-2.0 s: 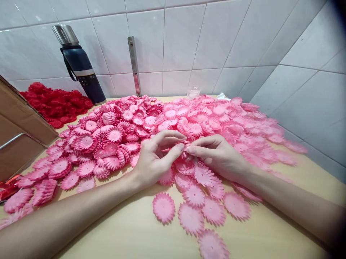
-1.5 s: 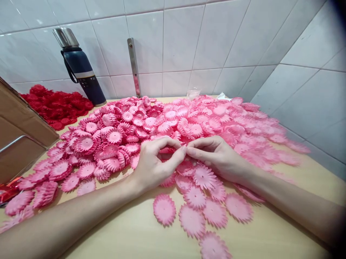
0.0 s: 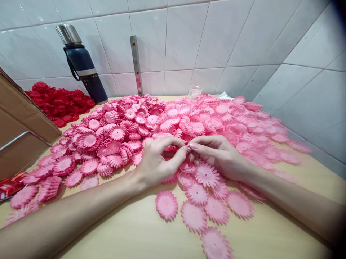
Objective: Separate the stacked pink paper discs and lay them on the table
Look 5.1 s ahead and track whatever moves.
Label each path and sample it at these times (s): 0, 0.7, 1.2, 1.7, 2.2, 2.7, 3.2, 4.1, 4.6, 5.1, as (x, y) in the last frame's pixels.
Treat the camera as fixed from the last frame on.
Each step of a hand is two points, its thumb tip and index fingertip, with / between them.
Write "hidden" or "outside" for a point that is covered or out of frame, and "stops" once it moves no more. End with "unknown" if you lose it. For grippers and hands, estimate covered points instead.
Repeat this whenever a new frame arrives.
stack of pink paper discs: (188, 147) (188, 148) (187, 148) (185, 150) (186, 150) (185, 147) (181, 140) (190, 142) (190, 148) (180, 140)
left hand: (187, 149)/(189, 151) (188, 149)/(190, 152) (187, 148)/(188, 153) (183, 145)/(185, 152) (184, 145)/(183, 150) (182, 142)/(182, 147) (177, 134)/(177, 138) (187, 150)/(194, 148) (181, 144)/(190, 144) (171, 136)/(182, 131)
right hand: (191, 147)/(186, 151) (190, 148)/(188, 152) (188, 151)/(185, 154) (188, 149)/(187, 155) (194, 145)/(195, 154) (188, 148)/(192, 155) (193, 149)/(213, 154) (192, 143)/(196, 148) (193, 151)/(202, 156) (197, 147)/(218, 151)

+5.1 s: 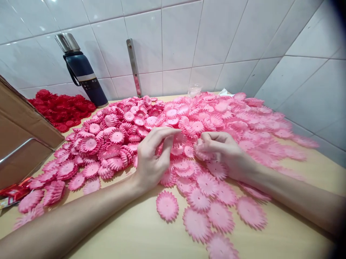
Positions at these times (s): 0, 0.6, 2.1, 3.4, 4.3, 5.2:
stack of pink paper discs: (179, 141) (189, 146) (189, 141) (189, 141) stops
left hand: (170, 137)/(180, 132) (190, 152)/(198, 141) (186, 145)/(190, 138) (187, 146)/(189, 139) (187, 144)/(189, 144) (188, 145)/(187, 145)
right hand: (196, 147)/(218, 151) (191, 143)/(186, 146) (187, 152)/(184, 148) (193, 142)/(197, 139) (193, 144)/(195, 139) (191, 148)/(192, 143)

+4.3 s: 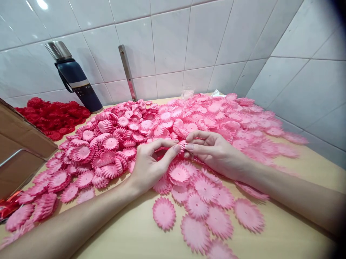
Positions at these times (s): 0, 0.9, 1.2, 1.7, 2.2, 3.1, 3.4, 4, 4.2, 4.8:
stack of pink paper discs: (183, 146) (182, 147) (181, 148) (180, 150) (180, 152) (181, 152) (183, 151) (182, 149) (181, 150) (173, 143)
left hand: (181, 148)/(183, 148) (182, 149)/(181, 149) (185, 153)/(180, 154) (179, 148)/(181, 150) (178, 147)/(181, 151) (178, 154)/(179, 160) (182, 152)/(183, 159) (180, 148)/(182, 156) (179, 147)/(179, 153) (171, 141)/(173, 148)
right hand: (187, 148)/(188, 142) (185, 152)/(186, 146) (184, 158)/(186, 151) (183, 157)/(185, 150) (184, 156)/(185, 149) (183, 158)/(185, 152) (184, 153)/(186, 151) (182, 154)/(185, 146) (181, 157)/(189, 155) (182, 152)/(182, 159)

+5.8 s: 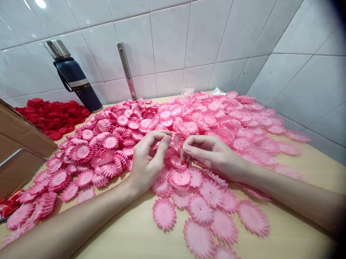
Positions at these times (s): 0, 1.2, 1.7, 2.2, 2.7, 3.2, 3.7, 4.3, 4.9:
stack of pink paper discs: (177, 142) (187, 146) (184, 149) hidden hidden hidden hidden hidden hidden
second stack of pink paper discs: hidden hidden hidden hidden hidden hidden hidden (150, 151) (183, 137)
left hand: (170, 139)/(173, 141) (161, 179)/(165, 163) (162, 148)/(170, 148) (156, 160)/(170, 157) (148, 147)/(152, 143) (144, 141)/(148, 142) (140, 140)/(145, 141) (155, 159)/(156, 154) (190, 145)/(190, 132)
right hand: (182, 150)/(184, 157) (189, 150)/(176, 142) (186, 154)/(176, 136) (182, 159)/(174, 147) (180, 158)/(174, 148) (181, 159)/(173, 149) (181, 159)/(173, 149) (180, 161)/(174, 148) (190, 139)/(185, 143)

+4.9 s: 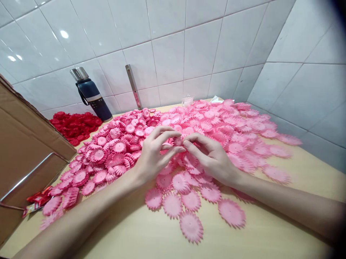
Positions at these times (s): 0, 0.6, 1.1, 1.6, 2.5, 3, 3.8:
second stack of pink paper discs: (178, 142) (180, 148) (179, 147) (178, 148) (164, 138) (162, 135) (163, 133)
left hand: (184, 148)/(184, 138) (186, 161)/(182, 141) (179, 155)/(176, 140) (175, 150)/(174, 140) (173, 145)/(165, 130) (164, 139)/(160, 138) (163, 141)/(160, 137)
right hand: (184, 143)/(181, 147) (190, 141)/(186, 144) (188, 144)/(184, 149) (186, 146)/(183, 149) (163, 142)/(166, 144) (171, 137)/(166, 140) (169, 135)/(166, 135)

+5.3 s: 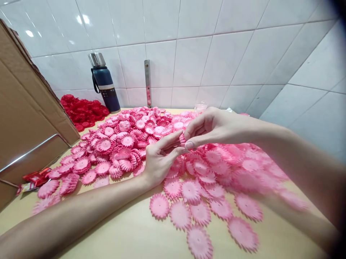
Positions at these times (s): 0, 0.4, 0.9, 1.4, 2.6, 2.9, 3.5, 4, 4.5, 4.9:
left hand: (187, 148)/(183, 131) (189, 149)/(179, 139) (187, 145)/(183, 148) (182, 141)/(184, 142) (181, 142)/(181, 146) (183, 142)/(184, 144) (186, 145)/(185, 148) (183, 143)/(183, 146) (184, 145)/(186, 148) (185, 144)/(186, 148)
right hand: (187, 148)/(187, 148) (189, 147)/(189, 151) (189, 149)/(189, 151) (186, 140)/(196, 145) (188, 142)/(195, 145) (189, 139)/(199, 143) (189, 144)/(199, 146) (187, 140)/(196, 145) (188, 146)/(195, 148) (188, 145)/(196, 146)

